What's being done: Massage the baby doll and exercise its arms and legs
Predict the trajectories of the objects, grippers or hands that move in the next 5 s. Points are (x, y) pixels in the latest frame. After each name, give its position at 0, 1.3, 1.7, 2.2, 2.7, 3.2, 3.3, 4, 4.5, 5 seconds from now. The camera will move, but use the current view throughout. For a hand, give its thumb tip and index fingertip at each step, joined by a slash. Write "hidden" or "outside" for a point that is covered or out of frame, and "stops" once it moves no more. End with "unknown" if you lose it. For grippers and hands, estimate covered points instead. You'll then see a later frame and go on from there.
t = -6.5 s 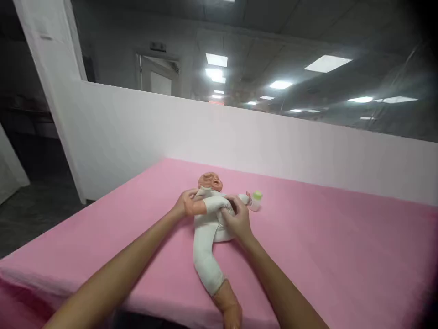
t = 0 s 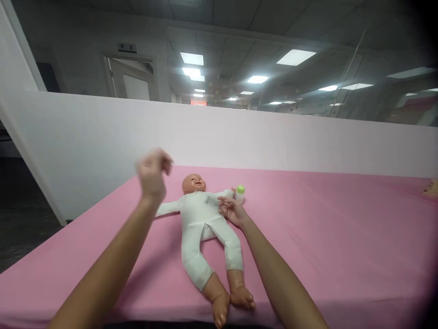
baby doll with white cloth body: (200, 218) (196, 210) (197, 211) (196, 211) stops
left hand: (182, 170)/(186, 178) (196, 206)/(187, 195) (196, 206)/(188, 195) (192, 206)/(189, 198) (186, 200)/(183, 205) (177, 201)/(174, 207) (175, 200)/(173, 206) (174, 198)/(175, 197) stops
right hand: (224, 200)/(220, 199) (234, 200)/(233, 196) (232, 202)/(231, 195) (219, 206)/(216, 201) (222, 210)/(224, 191) (223, 206)/(223, 193) (223, 207)/(226, 192) (221, 208)/(224, 197) (225, 206)/(228, 196) (229, 205)/(229, 198)

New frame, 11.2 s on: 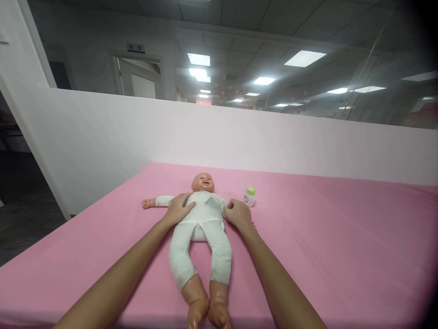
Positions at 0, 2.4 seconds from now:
left hand: (195, 202)/(194, 194) (166, 171)/(165, 161)
right hand: (229, 208)/(229, 212) (226, 204)/(225, 203)

